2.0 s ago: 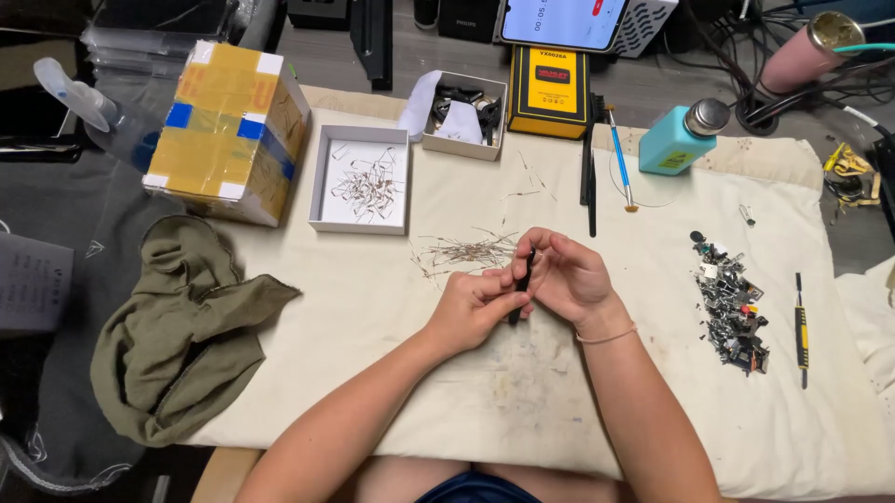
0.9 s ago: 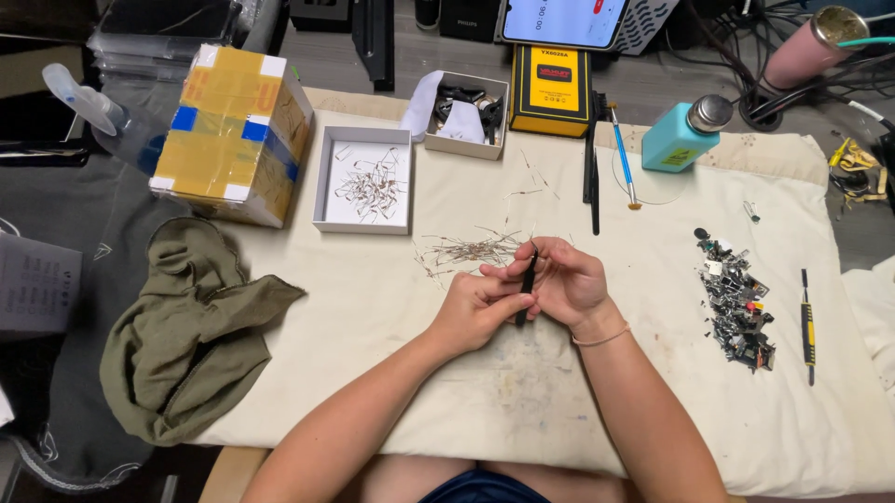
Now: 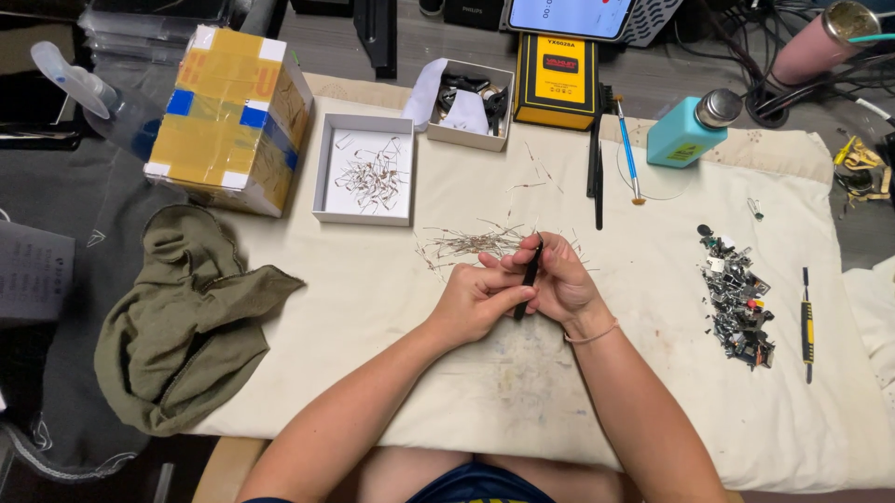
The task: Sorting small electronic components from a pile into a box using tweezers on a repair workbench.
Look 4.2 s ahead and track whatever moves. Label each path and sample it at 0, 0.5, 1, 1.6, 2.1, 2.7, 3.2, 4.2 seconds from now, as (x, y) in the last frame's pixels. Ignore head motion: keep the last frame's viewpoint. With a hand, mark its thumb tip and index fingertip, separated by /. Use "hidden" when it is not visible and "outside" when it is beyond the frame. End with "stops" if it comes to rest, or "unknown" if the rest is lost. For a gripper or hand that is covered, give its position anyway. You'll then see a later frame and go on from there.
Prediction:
black curved tweezers: (529, 279) (528, 277) (505, 250) (523, 265) (532, 266) (534, 268) (534, 265) (402, 188)
thin metal wire piece: (538, 235) (538, 234) (511, 212) (546, 219) (555, 227) (557, 226) (556, 224) (364, 164)
left hand: (532, 288)/(539, 275) (531, 287)/(539, 274) (506, 265)/(513, 261) (523, 286)/(529, 268) (529, 284)/(532, 268) (533, 288)/(532, 269) (533, 287)/(533, 269) (412, 190)/(417, 192)
right hand: (544, 251)/(523, 241) (538, 262)/(522, 238) (512, 262)/(502, 240) (529, 255)/(507, 251) (587, 226)/(533, 229) (552, 240)/(531, 235) (545, 249)/(527, 232) (538, 253)/(514, 222)

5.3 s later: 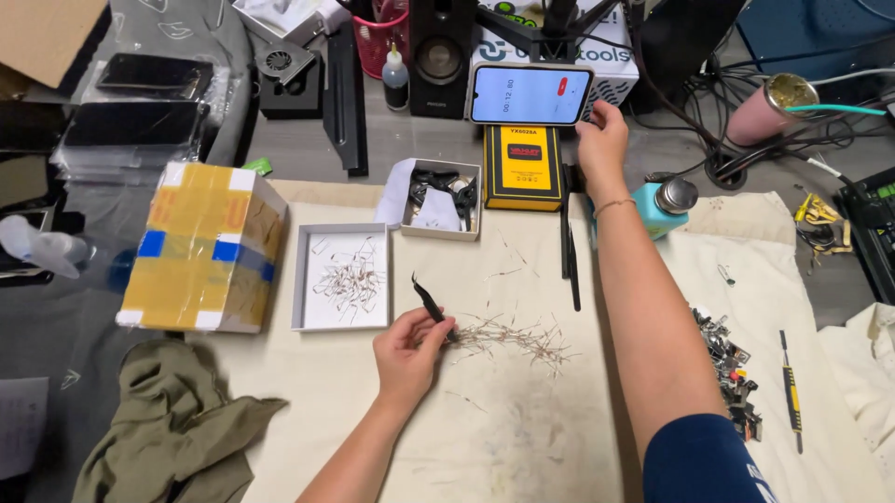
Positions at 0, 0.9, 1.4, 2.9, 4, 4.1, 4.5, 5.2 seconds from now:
black curved tweezers: (434, 309) (429, 301) (430, 301) (431, 302) (433, 315) (434, 318) (458, 342) (469, 361)
left hand: (450, 321)/(441, 306) (446, 320)/(440, 309) (446, 319)/(439, 307) (445, 317)/(436, 298) (441, 326)/(434, 308) (442, 328)/(439, 313) (468, 353)/(470, 339) (480, 364)/(486, 351)
right hand: (580, 123)/(599, 99) (541, 129)/(539, 110) (525, 132)/(520, 98) (536, 210)/(530, 186) (538, 336)/(537, 333) (541, 335)/(539, 335) (532, 342)/(529, 342) (508, 184)/(521, 136)

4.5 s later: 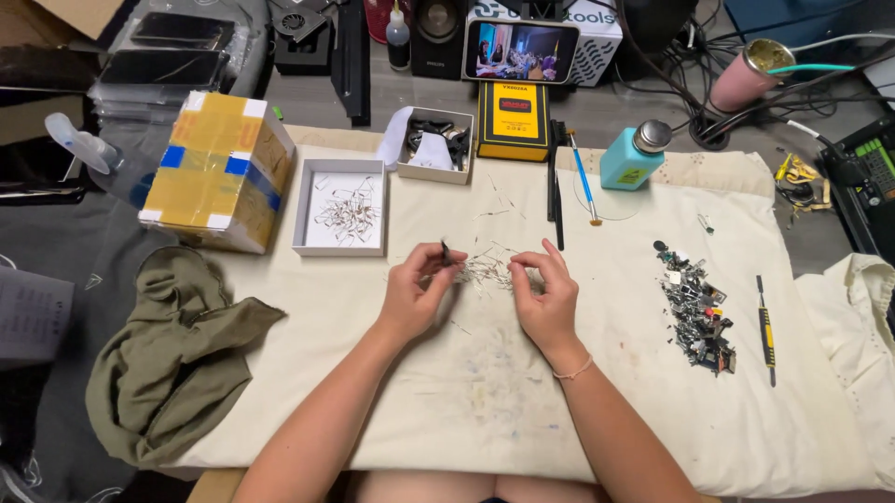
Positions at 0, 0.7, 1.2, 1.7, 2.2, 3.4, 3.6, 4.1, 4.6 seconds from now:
black curved tweezers: (446, 258) (455, 277) (459, 280) (459, 281) (457, 281) (454, 278) (454, 278) (455, 281) (449, 272)
left hand: (455, 269)/(457, 256) (466, 280)/(471, 267) (463, 282)/(467, 274) (463, 285)/(468, 274) (463, 286)/(466, 275) (461, 283)/(464, 272) (461, 283)/(464, 272) (462, 285)/(467, 273) (457, 278)/(461, 264)
right hand: (516, 264)/(512, 263) (498, 121)/(509, 71) (519, 61)/(495, 13) (519, 56)/(497, 10) (510, 79)/(509, 8) (569, 58)/(577, 51) (572, 53)/(576, 49) (580, 58)/(586, 52) (474, 262)/(462, 253)

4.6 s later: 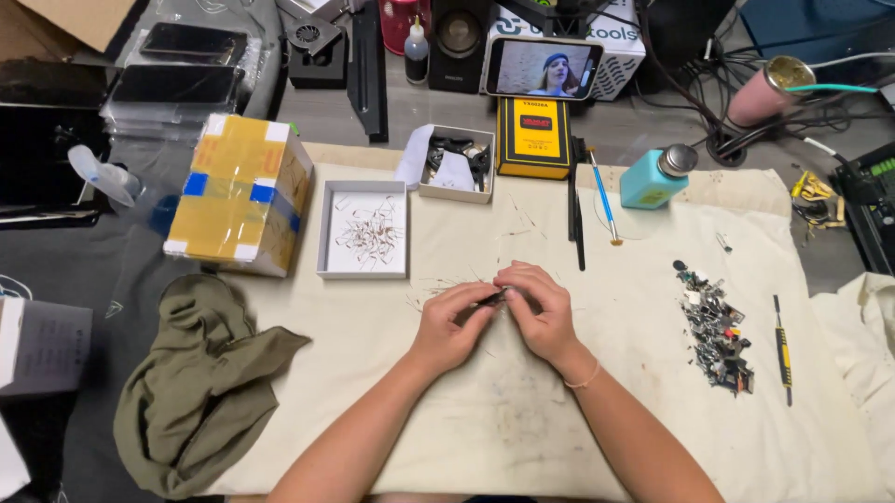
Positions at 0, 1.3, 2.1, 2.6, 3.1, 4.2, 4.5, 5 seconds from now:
black curved tweezers: (484, 300) (487, 297) (480, 284) (479, 288) (473, 280) (477, 290) (477, 292) (487, 301)
thin metal wire piece: hidden hidden hidden hidden (492, 226) (486, 255) (483, 257) (496, 275)
left hand: (492, 306)/(496, 292) (492, 302)/(498, 291) (484, 293)/(486, 281) (484, 303)/(487, 289) (479, 294)/(478, 274) (481, 296)/(481, 278) (478, 296)/(482, 281) (488, 307)/(493, 292)
right hand: (508, 290)/(496, 280) (587, 77)/(593, 68) (534, 205)/(517, 191) (492, 292)/(490, 287) (508, 233)/(500, 229) (493, 257)/(488, 258) (495, 258)/(490, 259) (512, 263)/(483, 269)

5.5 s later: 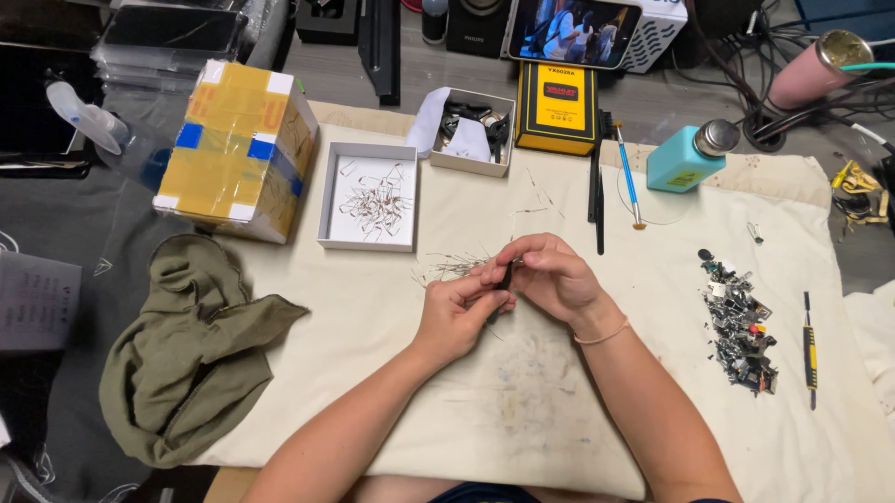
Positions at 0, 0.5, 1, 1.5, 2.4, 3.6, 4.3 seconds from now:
black curved tweezers: (502, 285) (504, 280) (512, 283) (506, 283) (506, 287) (403, 228) (447, 247)
left hand: (502, 294)/(507, 280) (504, 295)/(509, 282) (506, 297)/(511, 279) (505, 298)/(507, 273) (503, 295)/(507, 277) (393, 219)/(404, 213) (448, 241)/(449, 228)
right hand: (530, 258)/(498, 258) (525, 265)/(498, 259) (523, 272)/(494, 268) (520, 273)/(497, 260) (517, 268)/(496, 266) (528, 265)/(523, 253) (522, 255)/(521, 253)

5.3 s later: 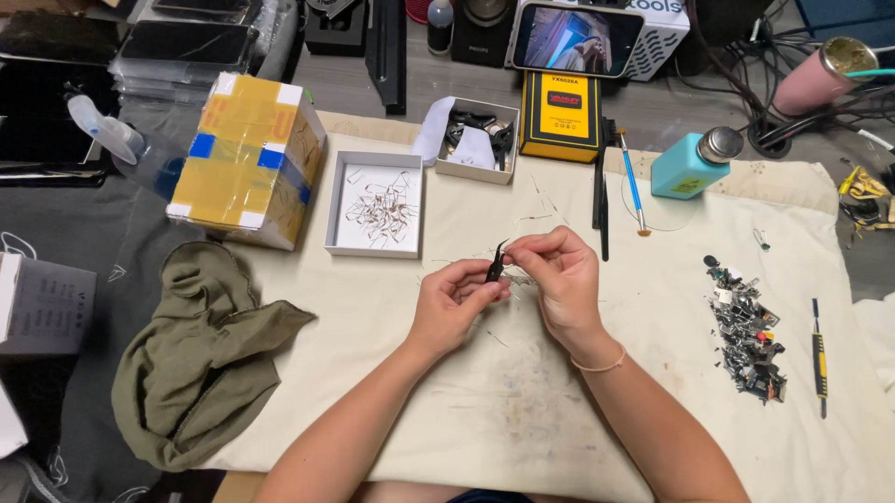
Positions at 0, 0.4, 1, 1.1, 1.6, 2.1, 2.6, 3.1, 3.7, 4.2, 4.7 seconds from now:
black curved tweezers: (494, 274) (488, 279) (488, 279) (489, 279) (499, 295) (505, 290) (502, 289) (505, 290) (505, 290) (504, 288) (493, 274)
thin metal wire piece: (506, 249) (502, 250) (502, 252) (501, 254) hidden hidden hidden hidden (519, 271) (518, 266) (506, 251)
left hand: (500, 286)/(502, 264) (493, 282)/(497, 268) (494, 282)/(498, 270) (494, 283)/(498, 270) (504, 297)/(508, 285) (507, 301)/(512, 286) (505, 297)/(508, 277) (506, 299)/(512, 283) (504, 301)/(509, 296) (503, 298)/(511, 286) (494, 286)/(499, 272)
right hand: (516, 251)/(532, 250) (511, 251)/(523, 250) (509, 254)/(523, 254) (510, 254)/(524, 253) (536, 257)/(498, 264) (516, 279)/(497, 272) (515, 278)/(493, 266) (514, 279)/(493, 268) (515, 279)/(498, 285) (513, 280)/(495, 287) (502, 269)/(499, 265)

